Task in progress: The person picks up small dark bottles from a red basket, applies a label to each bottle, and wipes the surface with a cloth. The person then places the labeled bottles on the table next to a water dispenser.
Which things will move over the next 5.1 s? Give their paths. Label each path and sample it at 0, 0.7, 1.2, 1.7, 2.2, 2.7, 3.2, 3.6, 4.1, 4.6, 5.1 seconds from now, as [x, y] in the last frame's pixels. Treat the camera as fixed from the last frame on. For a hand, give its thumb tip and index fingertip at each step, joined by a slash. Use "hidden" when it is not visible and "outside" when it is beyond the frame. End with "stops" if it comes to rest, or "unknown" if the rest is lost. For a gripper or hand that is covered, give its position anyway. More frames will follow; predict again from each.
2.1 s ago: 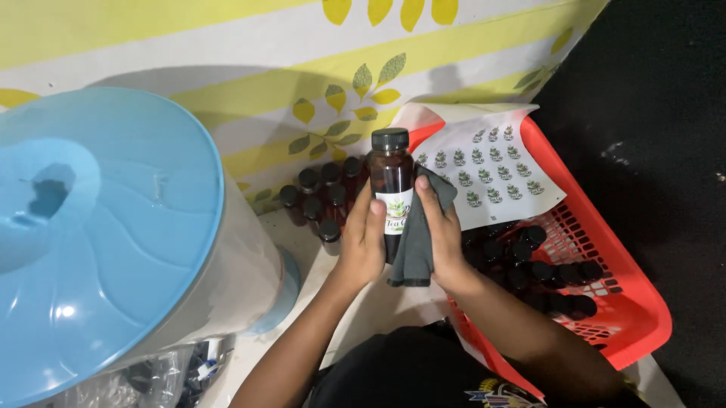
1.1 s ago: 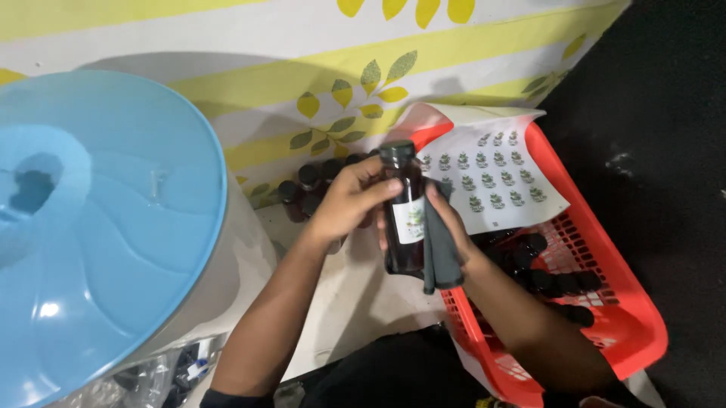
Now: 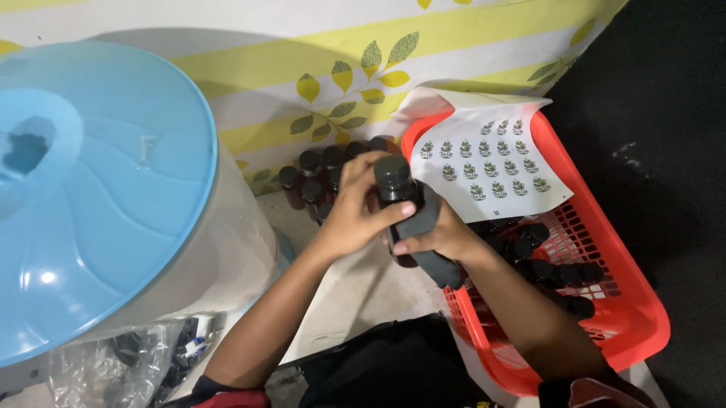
dark labeled bottle with black cap: [399, 212] [406, 224] [401, 206] [402, 213] [408, 215] [402, 215] [393, 222] [415, 218] [401, 227] [387, 240] [419, 245]
dark gray cloth: [429, 236] [435, 247] [421, 242] [419, 252] [426, 256] [419, 252] [418, 257] [441, 263] [437, 267] [423, 285] [452, 280]
left hand: [415, 209]/[392, 178] [416, 227]/[416, 187] [412, 208]/[391, 176] [419, 214]/[394, 179] [437, 214]/[415, 187] [425, 215]/[403, 187] [403, 221]/[401, 189] [432, 211]/[415, 173] [411, 227]/[412, 184] [394, 242]/[395, 200] [424, 249]/[419, 200]
right hand: [393, 255]/[385, 202] [396, 274]/[391, 217] [380, 252]/[390, 197] [387, 254]/[394, 214] [394, 258]/[403, 225] [379, 255]/[389, 222] [372, 274]/[377, 221] [401, 284]/[405, 234] [400, 290]/[399, 236] [384, 299]/[389, 245] [414, 290]/[409, 240]

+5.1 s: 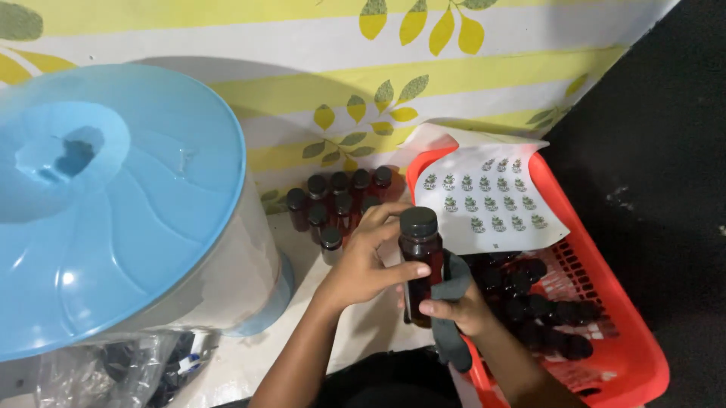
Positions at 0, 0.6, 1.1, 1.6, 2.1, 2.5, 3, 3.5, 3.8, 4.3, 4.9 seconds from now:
dark labeled bottle with black cap: [421, 266] [411, 277] [417, 261] [407, 209] [405, 215] [400, 192] [407, 216] [411, 215] [404, 218] [408, 218] [414, 227]
dark gray cloth: [451, 304] [437, 313] [445, 289] [436, 260] [423, 247] [423, 234] [415, 259] [426, 240] [422, 269] [428, 269] [436, 273]
left hand: [427, 269]/[424, 223] [410, 286]/[418, 234] [430, 268]/[425, 221] [427, 190]/[413, 162] [426, 202]/[412, 173] [422, 169]/[405, 148] [436, 205]/[419, 181] [435, 208]/[418, 179] [428, 201]/[416, 175] [424, 218]/[413, 167] [423, 228]/[414, 182]
right hand: [413, 312]/[410, 263] [400, 323]/[396, 272] [411, 297]/[405, 249] [403, 262]/[400, 234] [392, 247]/[392, 207] [388, 235]/[393, 196] [397, 243]/[403, 217] [397, 234]/[403, 202] [394, 263]/[393, 225] [394, 279]/[395, 234] [401, 280]/[402, 233]

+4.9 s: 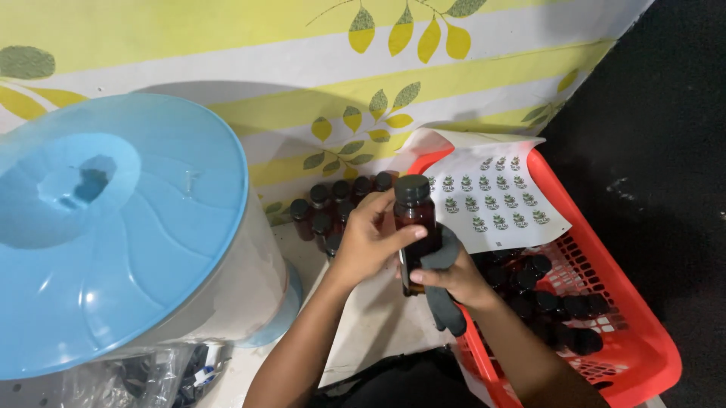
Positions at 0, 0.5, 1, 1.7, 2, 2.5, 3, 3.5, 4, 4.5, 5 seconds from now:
dark labeled bottle with black cap: [415, 233] [417, 251] [422, 250] [406, 264] [422, 275] [433, 265] [416, 256] [428, 248] [425, 260] [416, 255] [412, 272]
dark gray cloth: [440, 278] [441, 292] [442, 286] [423, 256] [459, 264] [449, 299] [421, 298] [430, 295] [444, 301] [438, 282] [435, 298]
left hand: [424, 235]/[412, 190] [424, 258]/[423, 201] [441, 253]/[429, 214] [421, 282]/[389, 202] [438, 302]/[409, 217] [454, 284]/[418, 203] [430, 272]/[401, 193] [446, 259]/[427, 196] [428, 252]/[426, 205] [428, 256]/[416, 197] [424, 257]/[406, 200]
right hand: [407, 286]/[405, 240] [407, 301]/[404, 255] [414, 283]/[412, 242] [398, 258]/[409, 228] [437, 247]/[443, 245] [457, 248]/[436, 242] [408, 277]/[408, 259] [412, 293]/[420, 262] [418, 307]/[419, 271] [417, 287]/[409, 246] [404, 309]/[405, 278]

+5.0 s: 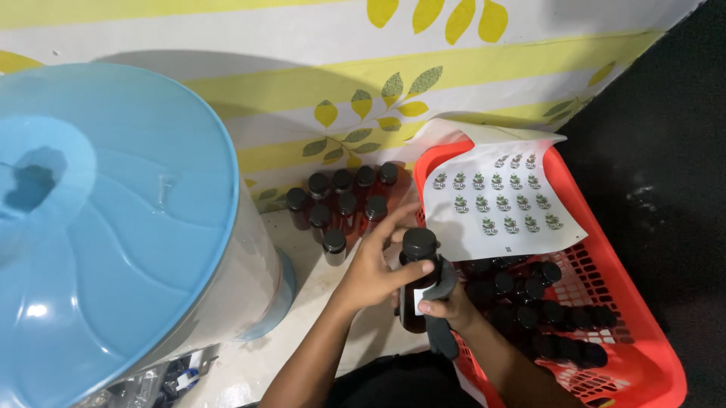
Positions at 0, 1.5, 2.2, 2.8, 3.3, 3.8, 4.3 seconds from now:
dark labeled bottle with black cap: [417, 280] [426, 274] [425, 286] [416, 282] [406, 268] [405, 277] [407, 276]
left hand: [435, 269]/[418, 202] [446, 271]/[419, 197] [446, 287]/[433, 238] [426, 258]/[427, 244] [418, 241]/[404, 220] [413, 255]/[411, 227] [410, 245]/[403, 230]
right hand: [405, 316]/[407, 282] [424, 289]/[419, 256] [419, 304]/[418, 271] [419, 292]/[396, 282] [402, 300]/[394, 270] [401, 302]/[392, 270] [413, 289]/[394, 281]

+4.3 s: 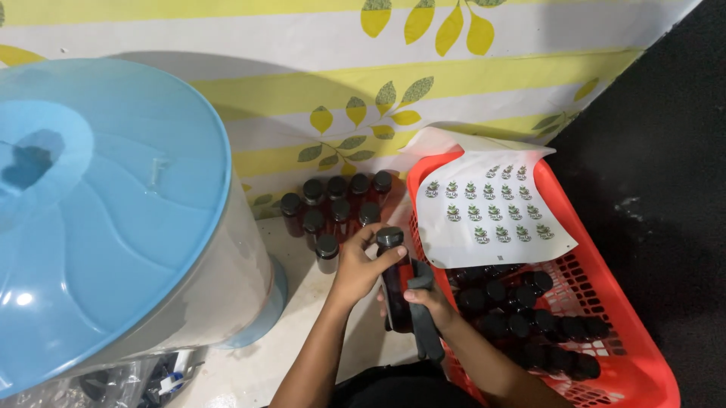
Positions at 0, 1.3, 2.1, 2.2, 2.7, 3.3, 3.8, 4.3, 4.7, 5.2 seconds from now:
dark labeled bottle with black cap: [397, 280] [401, 277] [398, 271] [397, 272] [403, 271] [406, 265] [408, 271] [402, 269] [403, 258] [393, 269]
left hand: [399, 247]/[394, 234] [404, 245]/[405, 229] [400, 263]/[396, 219] [402, 267]/[396, 219] [410, 261]/[398, 213] [415, 252]/[404, 211] [424, 259]/[405, 212] [416, 257]/[400, 214] [422, 254]/[399, 202] [418, 260]/[391, 228]
right hand: [403, 293]/[384, 286] [405, 290]/[384, 282] [393, 301]/[386, 269] [394, 299]/[386, 268] [405, 290]/[387, 273] [409, 289]/[390, 277] [405, 280]/[393, 263] [405, 280]/[388, 272] [388, 296]/[394, 265] [387, 299]/[395, 263]

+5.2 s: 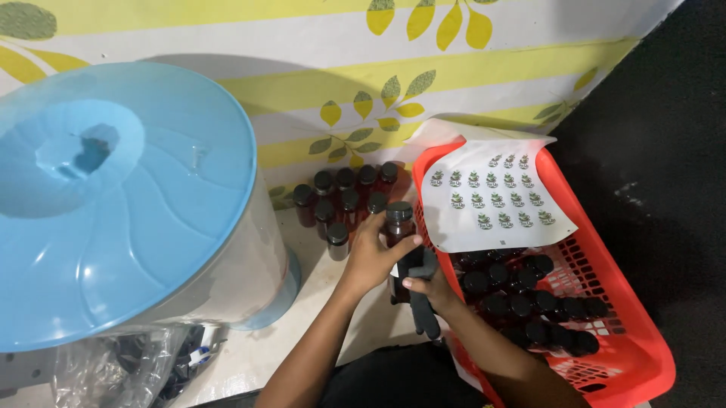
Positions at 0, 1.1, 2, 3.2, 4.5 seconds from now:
left hand: [424, 242]/[399, 214] [408, 229]/[400, 212] [405, 233]/[399, 212] stops

